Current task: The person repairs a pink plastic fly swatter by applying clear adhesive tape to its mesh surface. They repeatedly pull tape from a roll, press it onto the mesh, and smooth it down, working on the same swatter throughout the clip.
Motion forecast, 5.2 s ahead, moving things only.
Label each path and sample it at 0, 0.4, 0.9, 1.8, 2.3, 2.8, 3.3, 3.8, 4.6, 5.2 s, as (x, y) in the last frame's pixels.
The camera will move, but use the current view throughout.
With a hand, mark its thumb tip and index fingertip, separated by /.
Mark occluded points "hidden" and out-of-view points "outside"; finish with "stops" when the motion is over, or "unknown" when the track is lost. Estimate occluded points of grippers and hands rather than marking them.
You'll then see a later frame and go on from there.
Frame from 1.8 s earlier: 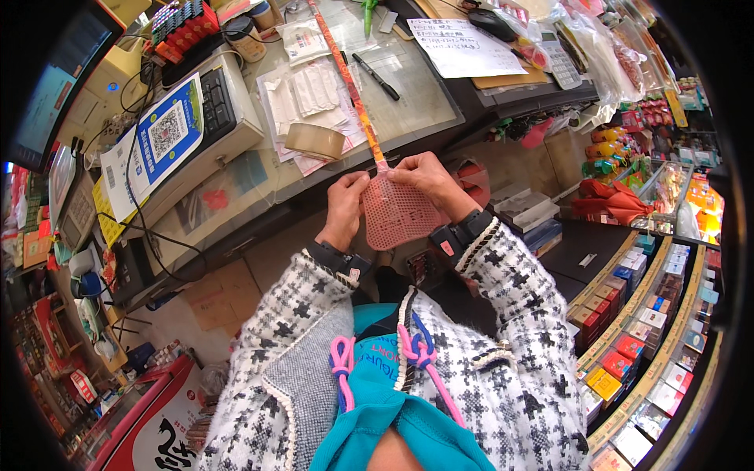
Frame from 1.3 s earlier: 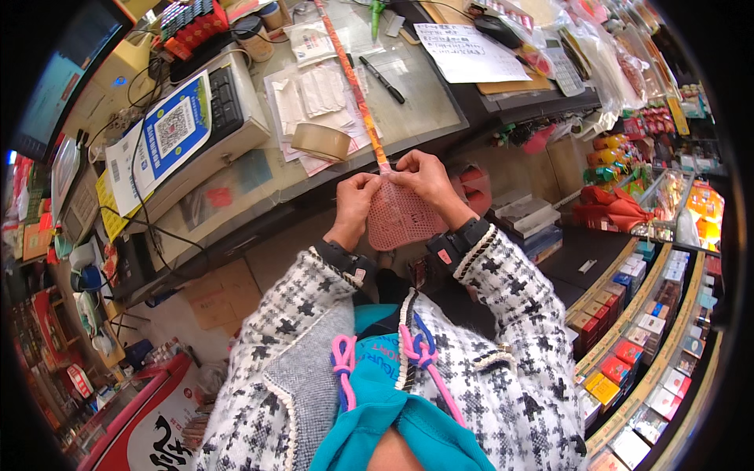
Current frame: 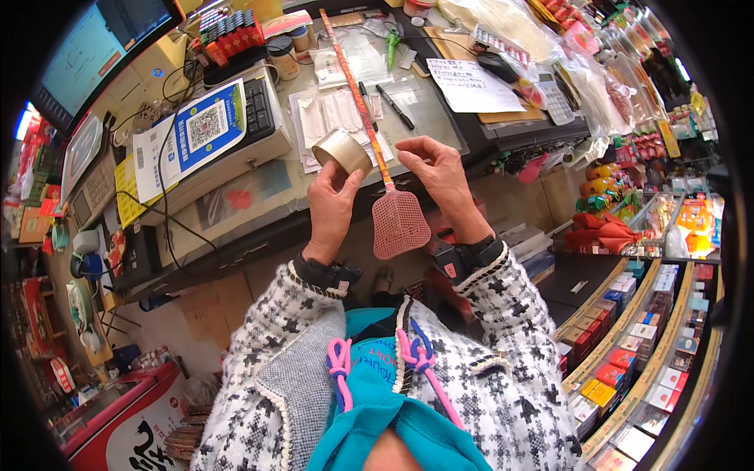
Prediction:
roll of clear tape: (342, 155) (347, 153) (366, 182) (348, 167) (363, 167) (372, 221) (397, 225) (379, 225) (332, 141) (342, 152)
strip of clear tape: hidden hidden hidden hidden hidden (437, 172) (482, 162) (517, 167) (527, 158) (527, 163)
left hand: (357, 168)/(354, 158) (369, 176)/(361, 170) (346, 159)/(367, 156) (315, 146)/(336, 144) (327, 144)/(352, 147) (362, 193)/(384, 211) (389, 244)/(394, 227) (385, 229)/(385, 219) (340, 159)/(337, 150) (339, 183)/(333, 180)
right hand: (400, 158)/(400, 149) (385, 159)/(383, 151) (395, 168)/(392, 163) (404, 190)/(406, 186) (396, 188)/(395, 192) (461, 146)/(466, 144) (531, 122)/(536, 119) (596, 133)/(601, 137) (563, 145)/(568, 145) (551, 141)/(556, 140)

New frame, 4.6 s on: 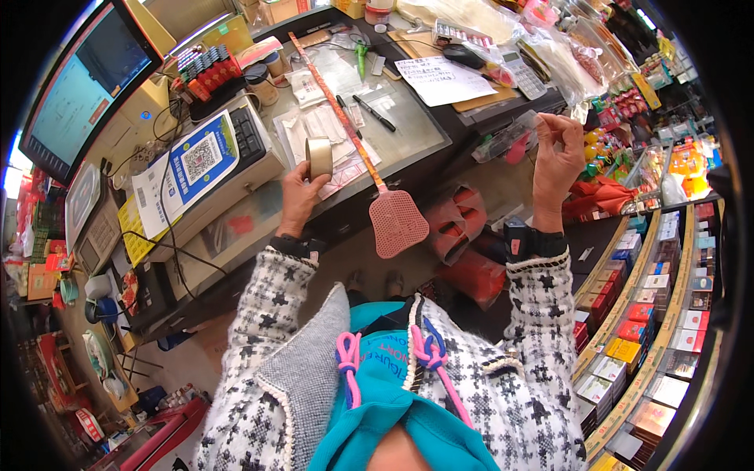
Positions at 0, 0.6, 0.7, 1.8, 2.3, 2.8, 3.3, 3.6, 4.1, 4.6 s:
roll of clear tape: (318, 159) (325, 166) (326, 173) (281, 197) stops
strip of clear tape: (504, 138) (504, 142) (492, 140) (452, 122) (431, 114) (462, 144) (492, 123) (488, 131) (430, 185) (426, 222)
left hand: (328, 176)/(324, 168) (327, 197)/(320, 195) (325, 204)/(320, 200) unknown
right hand: (537, 117)/(542, 116) (523, 114)/(527, 113) (515, 112)/(520, 110) (461, 95)/(467, 93) (431, 93)/(434, 87) (487, 86)/(495, 82) (521, 73)/(527, 71) (523, 76)/(531, 75) (475, 144)/(484, 137) (468, 213)/(473, 208)

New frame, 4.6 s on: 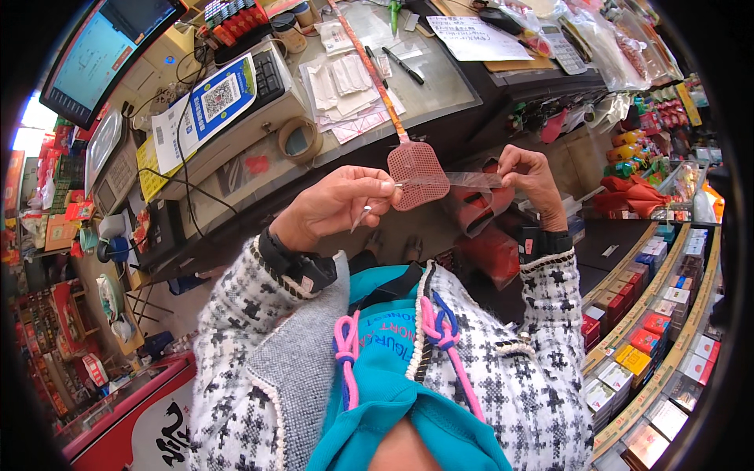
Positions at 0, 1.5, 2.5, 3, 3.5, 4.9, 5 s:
strip of clear tape: (454, 180) (442, 148) (472, 182) (469, 183) (467, 157) (493, 156) (485, 154)
left hand: (389, 181)/(392, 190) (397, 96)/(407, 81) (458, 173)/(463, 174) (460, 180)/(455, 186) (450, 161)/(452, 164) (424, 151)/(427, 149) (420, 144)/(420, 142)
right hand: (499, 179)/(505, 175) (456, 187)/(458, 194) (477, 191)/(483, 195) (488, 179)/(486, 181) (483, 169)/(476, 164) (557, 162)/(559, 159) (551, 167)/(553, 164)

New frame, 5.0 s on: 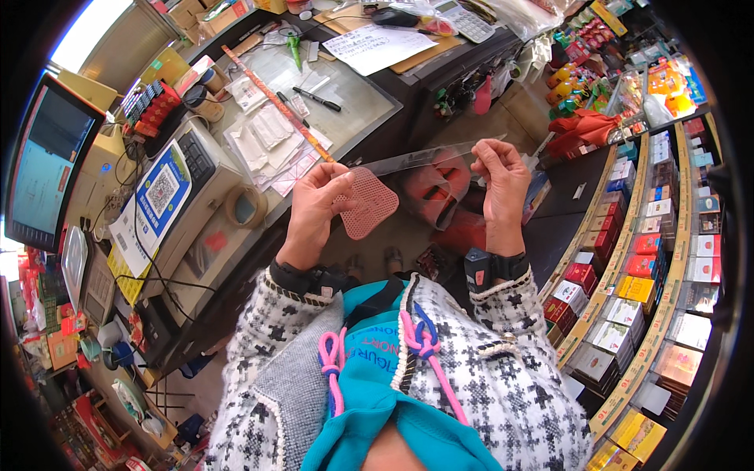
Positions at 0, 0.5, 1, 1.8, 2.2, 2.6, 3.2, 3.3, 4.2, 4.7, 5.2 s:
strip of clear tape: (412, 159) (390, 169) (400, 181) (409, 207) (402, 193) (372, 197) (376, 212) (378, 213) (381, 200) (400, 193) (369, 186)
left hand: (348, 174)/(349, 171) (332, 163)/(329, 156) (328, 164)/(328, 158) (396, 190)/(398, 186) (388, 178)/(389, 180) (345, 176)/(351, 176) (356, 188)/(361, 192) (359, 190)/(362, 195) (356, 187)/(358, 189) (330, 192)/(329, 187) (346, 182)/(351, 178)
right hand: (481, 145)/(483, 141) (444, 185)/(448, 178) (458, 189)/(457, 183) (410, 190)/(409, 193) (403, 181)/(404, 184) (372, 175)/(371, 175) (374, 189)/(376, 195) (376, 191)/(378, 197) (377, 191)/(376, 192) (392, 183)/(393, 185) (371, 181)/(372, 183)

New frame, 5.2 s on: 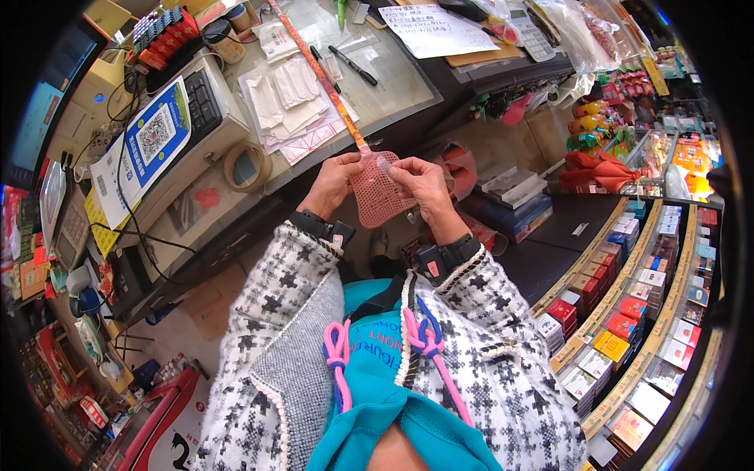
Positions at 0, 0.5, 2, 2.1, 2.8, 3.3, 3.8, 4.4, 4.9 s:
pink fly swatter with orange handle: (379, 191) (366, 198) (373, 206) (374, 204) (368, 206) (371, 207) (377, 207) (378, 207) (378, 197)
strip of clear tape: (388, 172) (419, 216) (382, 168) (385, 165) (365, 163) (373, 170) (378, 174) (381, 182) (388, 192)
left hand: (363, 160)/(368, 156) (347, 161)/(358, 160) (363, 175)/(362, 173) (361, 170)/(362, 169) (365, 166)/(368, 157) (371, 168)/(374, 160) (374, 172)/(377, 162) (377, 155)/(379, 160) (377, 146)/(377, 156)
right hand: (392, 168)/(392, 169) (421, 161)/(419, 163) (388, 168)/(388, 166) (391, 168)/(391, 165) (367, 158)/(369, 159) (372, 156)/(376, 160) unknown

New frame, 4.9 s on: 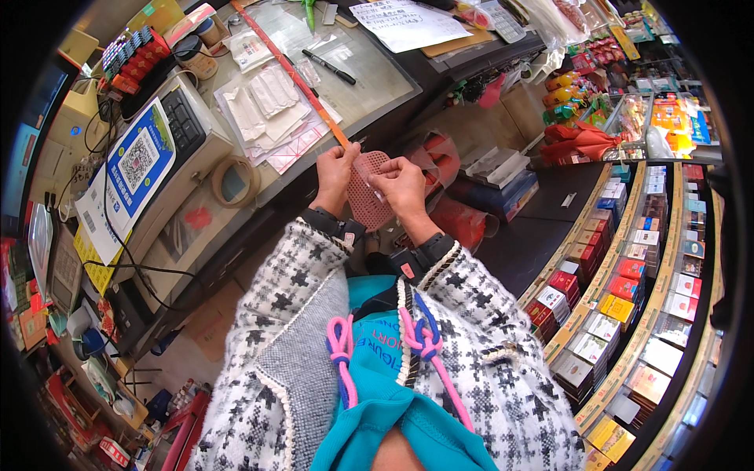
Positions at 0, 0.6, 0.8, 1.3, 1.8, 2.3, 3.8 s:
pink fly swatter with orange handle: (366, 194) (375, 199) (374, 198) (368, 201) (370, 196) (367, 181) (387, 172)
strip of clear tape: (375, 188) (376, 190) (372, 191) (368, 201) hidden hidden (378, 170)
left hand: (357, 145)/(359, 154) (361, 148)/(361, 156) (357, 148)/(357, 156) (349, 155)/(350, 162) (357, 165)/(355, 169) (366, 193)/(366, 185) (388, 191)/(387, 183)
right hand: (371, 175)/(382, 171) (357, 171)/(369, 166) (356, 174)/(361, 171) (359, 186)/(359, 176) (367, 196)/(370, 172) (374, 199)/(378, 171) (403, 219)/(402, 223)

